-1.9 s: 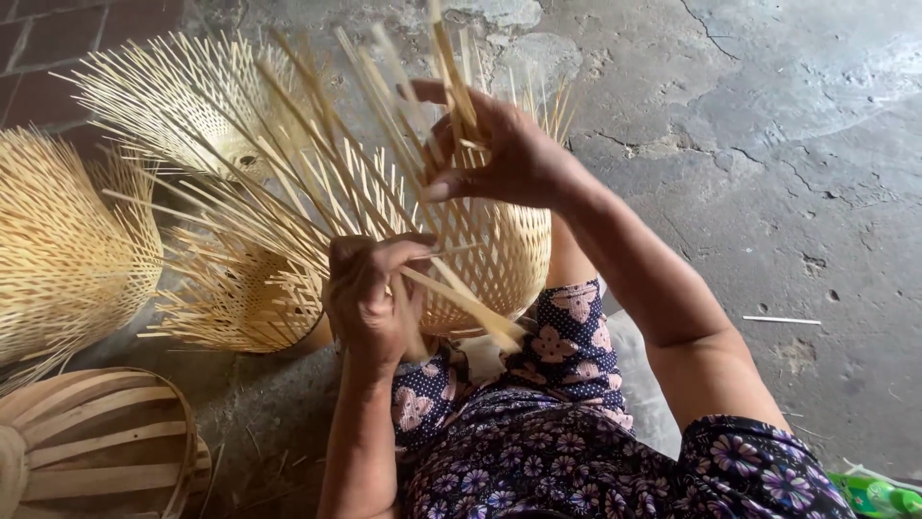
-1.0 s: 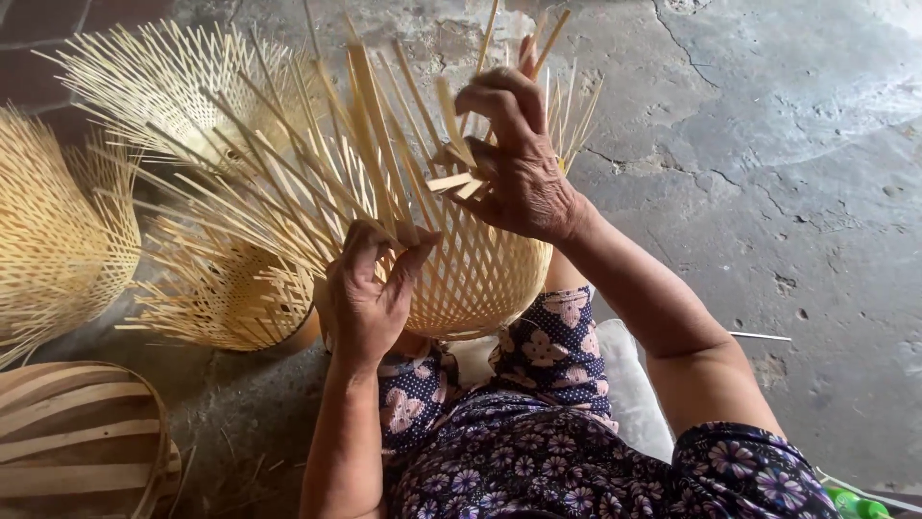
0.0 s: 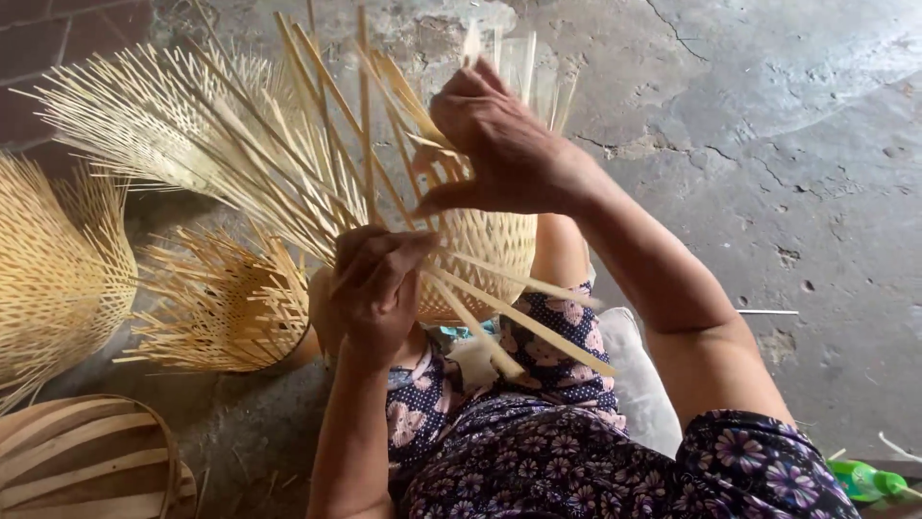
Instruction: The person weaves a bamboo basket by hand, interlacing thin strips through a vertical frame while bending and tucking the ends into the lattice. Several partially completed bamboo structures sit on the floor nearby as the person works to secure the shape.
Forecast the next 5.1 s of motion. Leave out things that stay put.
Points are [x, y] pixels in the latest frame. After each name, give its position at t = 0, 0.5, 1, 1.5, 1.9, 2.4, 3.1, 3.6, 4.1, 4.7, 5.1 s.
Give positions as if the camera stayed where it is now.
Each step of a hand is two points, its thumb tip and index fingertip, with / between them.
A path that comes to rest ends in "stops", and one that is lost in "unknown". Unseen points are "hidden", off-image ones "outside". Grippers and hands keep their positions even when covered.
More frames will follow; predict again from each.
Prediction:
partly woven bamboo basket: [454, 248] [440, 241] [433, 239] [428, 238] [430, 239] [432, 240] [441, 242] [440, 246] [443, 249] [437, 261] [438, 259]
left hand: [426, 239]/[426, 244] [420, 238]/[406, 228] [432, 311]/[388, 263] [452, 326]/[406, 262] [454, 330]/[408, 262] [446, 335]/[403, 273] [410, 238]/[379, 215] [425, 252]/[395, 224] [424, 245]/[410, 248] [417, 240]/[400, 238] [411, 247]/[397, 243]
right hand: [417, 212]/[421, 169] [420, 184]/[428, 145] [426, 144]/[447, 142] [418, 150]/[442, 145] [420, 152]/[446, 147] [420, 145]/[443, 140] [423, 154]/[446, 152] [423, 157]/[440, 151] [419, 194]/[427, 157] [426, 222]/[435, 199] [412, 194]/[428, 150]

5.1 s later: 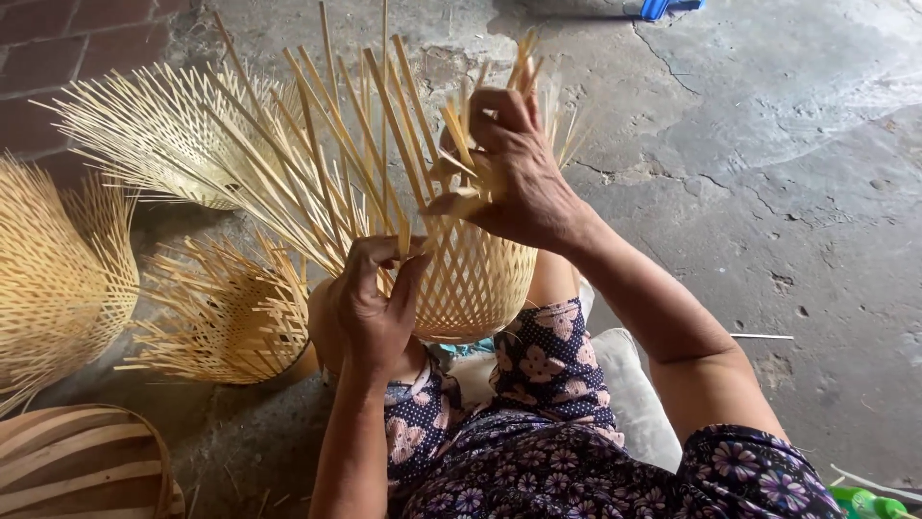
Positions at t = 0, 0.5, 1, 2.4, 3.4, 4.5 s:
left hand: [423, 251]/[410, 247] [433, 262]/[410, 246] [434, 266]/[409, 245] [423, 262]/[420, 270] [381, 243]/[342, 209] [384, 263]/[369, 256]
right hand: [427, 200]/[444, 158] [421, 206]/[433, 178] [420, 207]/[432, 177] [407, 240]/[436, 203] [479, 167]/[490, 141] [440, 174]/[458, 163]

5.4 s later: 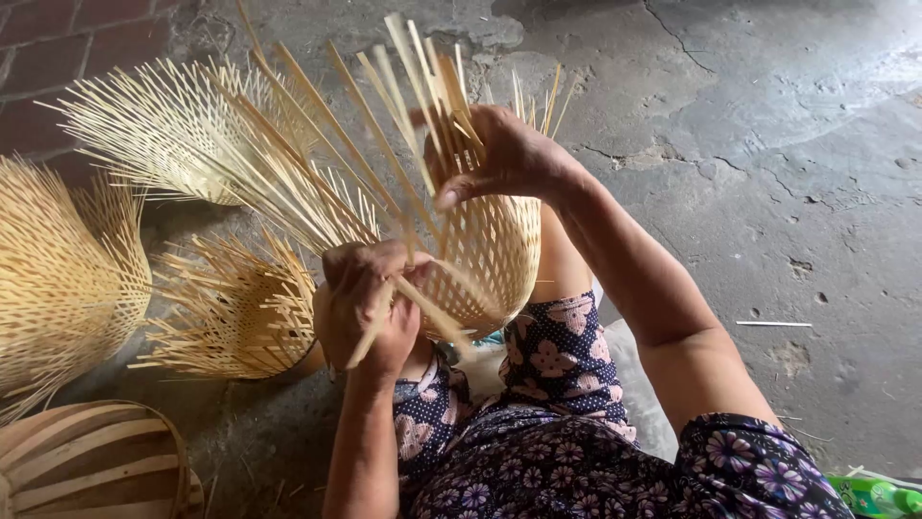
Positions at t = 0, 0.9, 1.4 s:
right hand: [436, 203]/[429, 140] [428, 222]/[421, 179] [421, 212]/[415, 134]

